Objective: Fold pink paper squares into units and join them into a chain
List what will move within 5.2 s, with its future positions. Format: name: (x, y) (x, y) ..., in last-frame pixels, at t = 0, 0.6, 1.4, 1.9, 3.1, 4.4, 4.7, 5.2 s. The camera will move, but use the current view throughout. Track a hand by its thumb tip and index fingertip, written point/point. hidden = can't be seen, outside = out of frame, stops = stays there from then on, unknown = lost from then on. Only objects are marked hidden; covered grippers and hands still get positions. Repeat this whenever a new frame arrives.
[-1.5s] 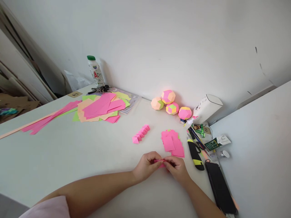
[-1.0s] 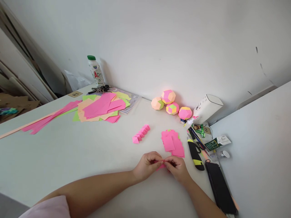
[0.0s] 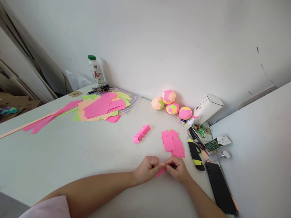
pink folded paper unit: (162, 170) (163, 163) (163, 161) (163, 161) (163, 162) stops
left hand: (164, 164)/(151, 168) (163, 157)/(160, 161) (163, 160)/(162, 153) (164, 162)/(164, 155) (164, 163)/(166, 158) (164, 164)/(166, 160) (165, 163)/(164, 158) (163, 161)/(163, 163)
right hand: (164, 165)/(166, 168) (165, 164)/(166, 167) (167, 160)/(164, 154) (167, 159)/(165, 154) (166, 161)/(164, 157) (165, 161)/(164, 161) (166, 162)/(163, 160) (164, 163)/(162, 163)

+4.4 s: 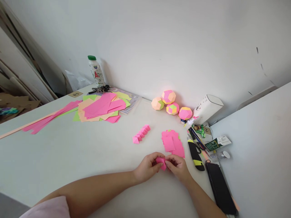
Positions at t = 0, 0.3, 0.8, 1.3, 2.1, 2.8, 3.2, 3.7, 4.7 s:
pink folded paper unit: (162, 163) (162, 162) (161, 162) (161, 162) (161, 163) (162, 164) (163, 165) (163, 157) (162, 157)
left hand: (164, 164)/(166, 160) (165, 164)/(164, 158) (163, 161)/(163, 163) (164, 162)/(162, 166) (163, 163)/(160, 166) (161, 158)/(158, 164) (162, 161)/(159, 165) (161, 155)/(158, 164) (162, 156)/(157, 164)
right hand: (165, 161)/(164, 161) (166, 162)/(163, 160) (164, 163)/(162, 163) (164, 163)/(163, 164) (164, 164)/(164, 169) (166, 164)/(166, 171) (166, 165)/(166, 172) (168, 160)/(164, 160) (166, 163)/(164, 158)

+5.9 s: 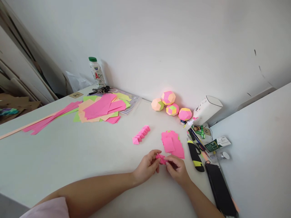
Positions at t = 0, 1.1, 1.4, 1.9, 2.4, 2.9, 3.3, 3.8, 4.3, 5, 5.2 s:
pink folded paper unit: (162, 159) (162, 166) (161, 163) (161, 162) (162, 164) (162, 164) (162, 163) (163, 164) (163, 162) stops
left hand: (161, 158)/(162, 154) (164, 157)/(161, 163) (162, 156)/(162, 156) (161, 160)/(163, 157) (160, 162)/(164, 157) (161, 162)/(164, 156) (164, 165)/(166, 167) (164, 164)/(162, 171) (165, 163)/(159, 169) (164, 160)/(160, 168) (164, 160)/(159, 165)
right hand: (167, 163)/(163, 160) (166, 168)/(160, 164) (166, 167)/(159, 164) (164, 166)/(159, 167) (163, 163)/(163, 166) (163, 163)/(162, 164) (164, 162)/(165, 165) (164, 162)/(167, 166) (164, 166)/(163, 166) (167, 166)/(169, 168) (167, 166)/(169, 169)

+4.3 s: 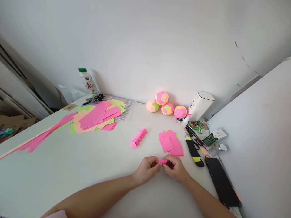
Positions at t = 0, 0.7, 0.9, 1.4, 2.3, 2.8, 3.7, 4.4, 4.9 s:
left hand: (163, 162)/(159, 169) (162, 159)/(159, 168) (162, 159)/(158, 165) (160, 156)/(159, 164) (163, 161)/(166, 164) (162, 164)/(164, 155) (161, 166)/(164, 158) (161, 166)/(160, 169) (159, 155)/(158, 163)
right hand: (163, 166)/(162, 166) (166, 165)/(169, 167) (166, 165)/(168, 167) (165, 162)/(165, 162) (163, 162)/(164, 163) (163, 166)/(163, 166) (163, 166)/(162, 161) (167, 164)/(163, 158) (165, 163)/(161, 160)

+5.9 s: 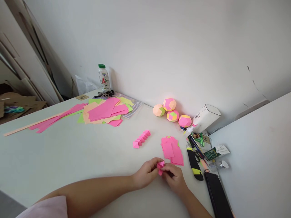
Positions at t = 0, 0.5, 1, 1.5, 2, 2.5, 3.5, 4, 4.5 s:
pink folded paper unit: (161, 168) (162, 165) (162, 165) (164, 171) (163, 167) (162, 165) (163, 163) (159, 166) (145, 159)
left hand: (161, 169)/(164, 165) (163, 168)/(165, 163) (163, 169)/(165, 161) (160, 174)/(167, 166) (162, 167)/(166, 164) (160, 159)/(162, 163) (161, 163)/(156, 174) (163, 200)/(152, 200) (161, 205)/(164, 208)
right hand: (163, 171)/(160, 172) (163, 169)/(162, 170) (165, 167)/(167, 164) (164, 175)/(160, 172) (167, 170)/(165, 162) (166, 166)/(161, 167) (166, 164)/(167, 168) (163, 168)/(163, 171) (150, 160)/(149, 164)

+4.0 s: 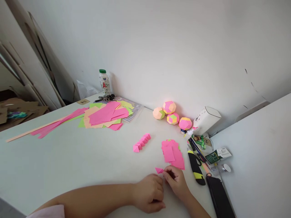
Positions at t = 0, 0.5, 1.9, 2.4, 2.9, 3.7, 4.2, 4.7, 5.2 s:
pink folded paper unit: (160, 171) (145, 164) (135, 152) stops
pink paper square: (169, 154) (169, 154) (169, 155) (170, 155) (161, 169) (167, 167) (160, 168) stops
left hand: (164, 207)/(152, 207) (162, 212)/(164, 215) (168, 187)/(168, 194) (160, 161)/(164, 163) (163, 163)/(166, 169) (165, 169)/(159, 171) (162, 164)/(161, 168) (161, 163)/(163, 171) (165, 168)/(163, 173)
right hand: (163, 172)/(164, 176) (150, 165)/(149, 169) (168, 162)/(168, 158) (173, 162)/(169, 162) (169, 169)/(170, 161) (171, 164)/(173, 172) (165, 174)/(163, 172) (165, 169)/(166, 172) (166, 168)/(167, 165)

